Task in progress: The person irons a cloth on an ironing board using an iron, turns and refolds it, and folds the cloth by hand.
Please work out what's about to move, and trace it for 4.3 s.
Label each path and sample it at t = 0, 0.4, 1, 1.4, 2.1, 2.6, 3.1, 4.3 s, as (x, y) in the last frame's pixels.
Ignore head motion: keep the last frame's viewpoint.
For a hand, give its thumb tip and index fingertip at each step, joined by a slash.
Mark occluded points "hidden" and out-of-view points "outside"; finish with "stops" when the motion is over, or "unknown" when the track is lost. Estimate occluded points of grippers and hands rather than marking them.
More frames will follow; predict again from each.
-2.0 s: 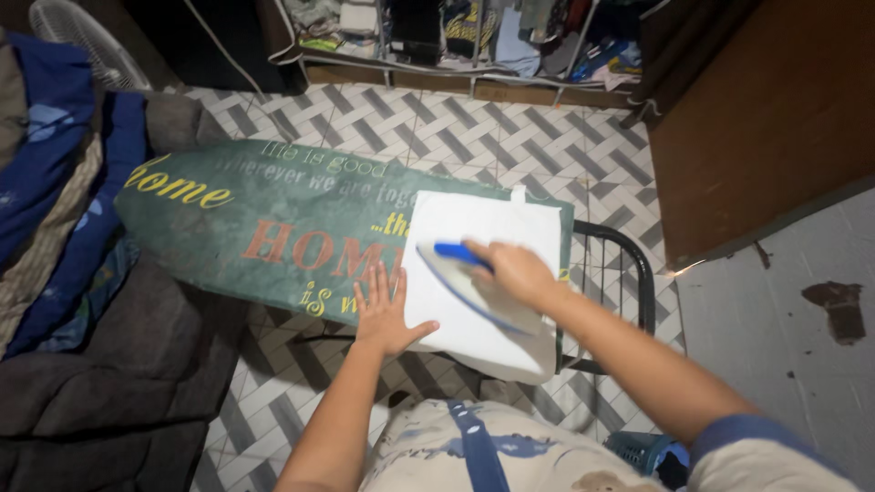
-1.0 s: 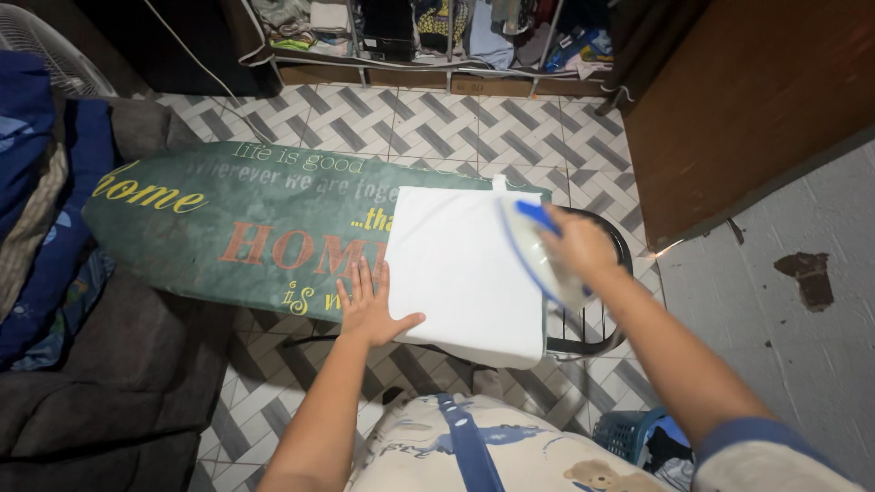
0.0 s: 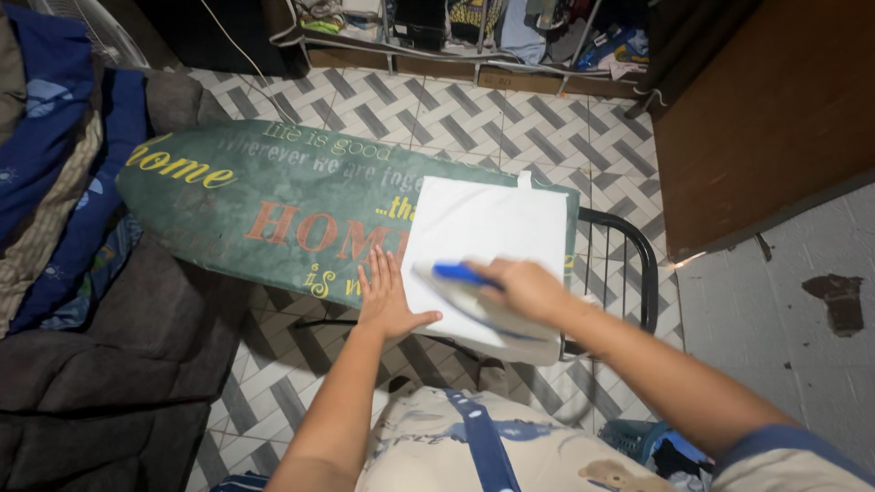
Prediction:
blue and white iron: (484, 297) (484, 260) (486, 254) (545, 227) (502, 206) (518, 256) (500, 290) (600, 263)
left hand: (441, 317)/(385, 253) (442, 319)/(385, 256) (441, 319)/(391, 252) (438, 320)/(403, 254) (442, 322)/(404, 255) (439, 318)/(401, 251) (436, 321)/(399, 253) (469, 272)/(445, 232)
right hand: (481, 293)/(469, 261) (484, 257)/(471, 226) (476, 252)/(473, 222) (546, 209)/(552, 179) (492, 186)/(493, 159) (520, 246)/(516, 222) (509, 293)/(502, 252) (565, 266)/(577, 242)

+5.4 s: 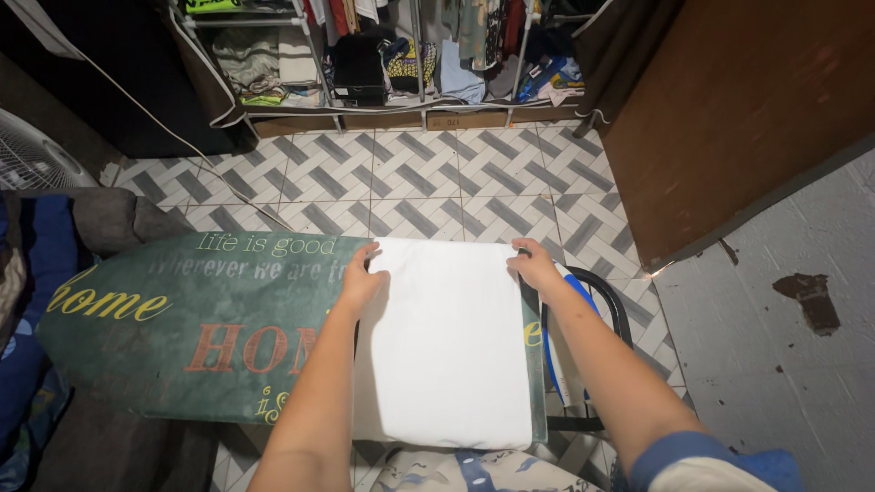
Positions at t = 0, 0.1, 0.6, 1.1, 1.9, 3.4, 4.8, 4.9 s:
blue and white iron: (570, 335) (570, 335) (584, 337) (538, 312) (500, 302) (431, 305) (515, 328) (541, 313)
left hand: (386, 274)/(377, 245) (383, 277)/(376, 253) (471, 361)/(458, 314) (456, 370)/(420, 326) (444, 401)/(377, 345) (424, 423)/(352, 356) stops
right hand: (509, 264)/(513, 243) (511, 268)/(512, 248) (564, 304)/(589, 274) (529, 292)/(542, 253) (510, 287)/(497, 244) (441, 280)/(415, 251) (524, 299)/(512, 266) (545, 283)/(537, 248)

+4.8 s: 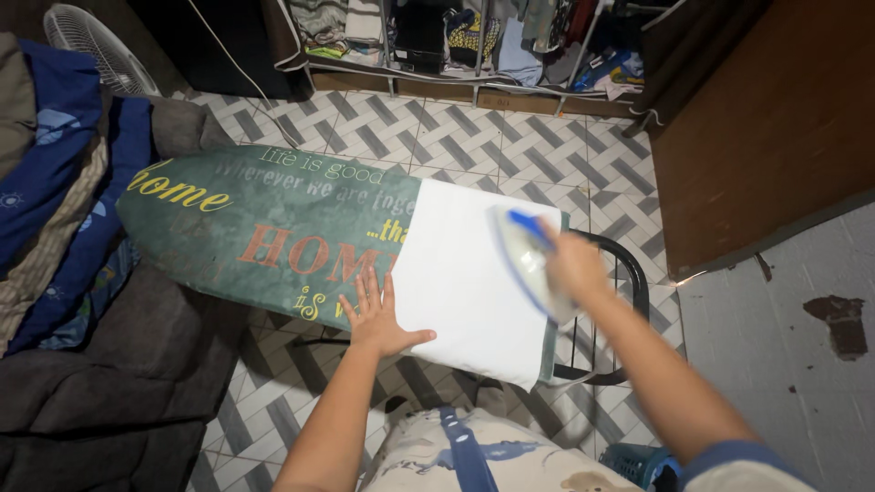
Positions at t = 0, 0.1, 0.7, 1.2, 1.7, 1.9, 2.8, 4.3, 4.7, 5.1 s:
blue and white iron: (533, 261) (558, 252) (527, 254) (462, 275) (500, 251) (473, 290) (556, 268) (493, 223) (471, 288) (530, 270)
right hand: (544, 247)/(538, 217) (565, 237)/(564, 205) (531, 237)/(530, 209) (473, 267)/(452, 234) (509, 242)/(499, 204) (493, 286)/(470, 250) (573, 259)/(567, 223) (497, 207)/(490, 176) (484, 276)/(468, 242) (545, 264)/(531, 223)

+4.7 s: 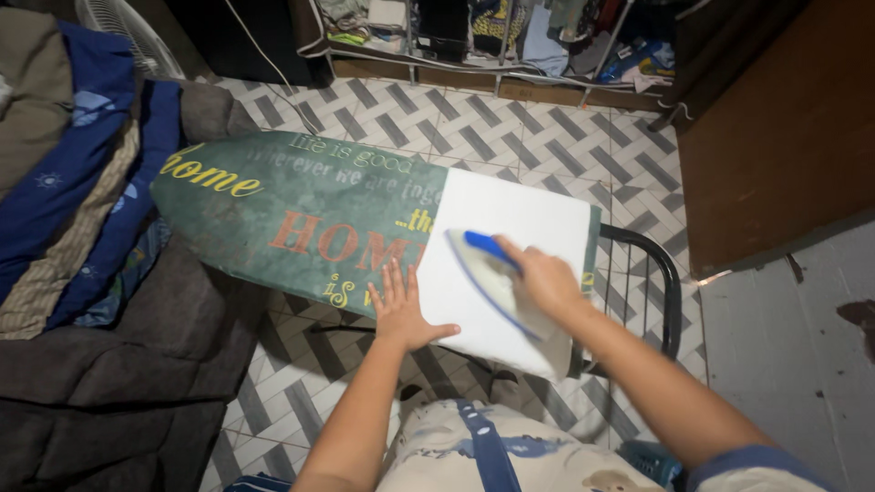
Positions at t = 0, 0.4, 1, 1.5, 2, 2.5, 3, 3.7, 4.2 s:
blue and white iron: (500, 282) (562, 265) (575, 263) (598, 268) (514, 299) (627, 265) (648, 282) (632, 286) (632, 286)
left hand: (459, 334)/(406, 265) (458, 335)/(407, 269) (461, 333)/(407, 266) (458, 332)/(407, 266) (459, 332)/(408, 263) (477, 319)/(436, 253) (534, 279)/(512, 226) (448, 230)/(428, 212) (446, 191)/(433, 177)
right hand: (517, 270)/(501, 235) (581, 260)/(567, 217) (589, 261)/(583, 220) (621, 257)/(616, 221) (531, 303)/(510, 260) (640, 258)/(664, 223) (661, 279)/(689, 244) (592, 272)/(601, 247) (576, 226)/(593, 206)

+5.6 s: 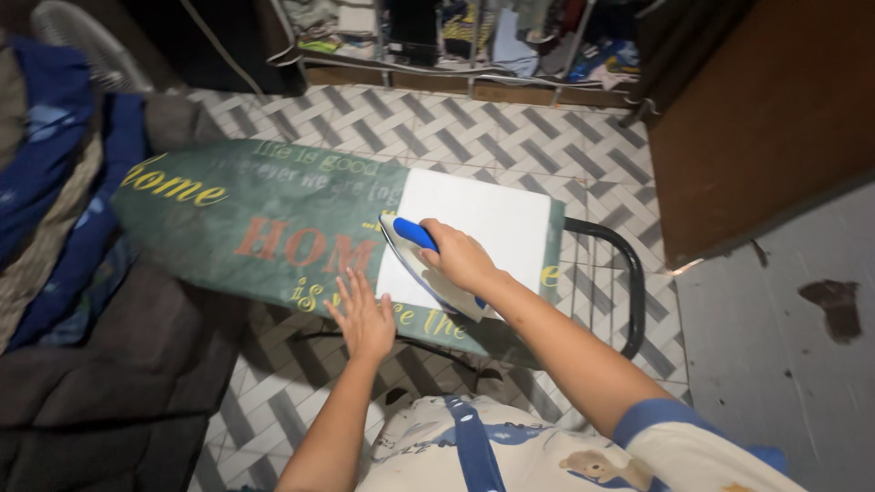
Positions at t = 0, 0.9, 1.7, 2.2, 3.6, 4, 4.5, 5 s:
blue and white iron: (432, 265) (525, 273) (480, 315) (529, 259) (444, 296) (441, 295) (474, 315) (596, 228)
left hand: (387, 295)/(358, 270) (391, 301)/(392, 277) (388, 297)/(379, 274) (434, 319)/(426, 283) (372, 293)/(369, 297) (371, 293)/(369, 295) (370, 298)/(364, 295) (479, 317)/(477, 314)
right hand: (423, 254)/(422, 228) (523, 264)/(531, 237) (473, 318)/(469, 294) (536, 244)/(538, 223) (433, 296)/(433, 275) (430, 288)/(431, 269) (463, 293)/(462, 277) (602, 223)/(612, 205)

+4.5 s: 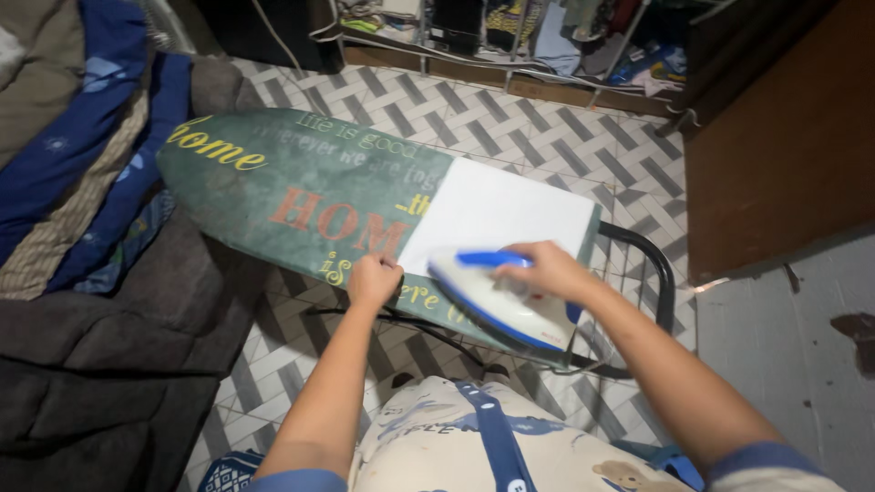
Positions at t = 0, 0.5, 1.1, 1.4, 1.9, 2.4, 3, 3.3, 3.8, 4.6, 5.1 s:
blue and white iron: (503, 298) (642, 224) (498, 288) (499, 256) (482, 273) (547, 255) (542, 279) (576, 259) (500, 290) (500, 316) (484, 293)
white cloth: (499, 232) (501, 237) (498, 256) (491, 256) (492, 257) (496, 254) (498, 246) (499, 245) (510, 243) (502, 243) (501, 242)
left hand: (397, 269)/(392, 266) (505, 302)/(503, 299) (414, 280)/(399, 271) (406, 285)/(390, 284) (406, 288)/(390, 285) (423, 250)/(404, 249) (422, 230)/(411, 232) (419, 232)/(407, 237) (415, 267)/(401, 268) (403, 286)/(393, 284) (396, 282)/(392, 290)
right hand: (496, 275)/(495, 258) (650, 220)/(662, 203) (493, 285)/(485, 255) (486, 249)/(485, 234) (477, 268)/(470, 242) (546, 244)/(551, 223) (537, 273)/(543, 243) (571, 241)/(590, 219) (492, 283)/(490, 256) (493, 322)/(480, 292) (477, 288)/(477, 261)

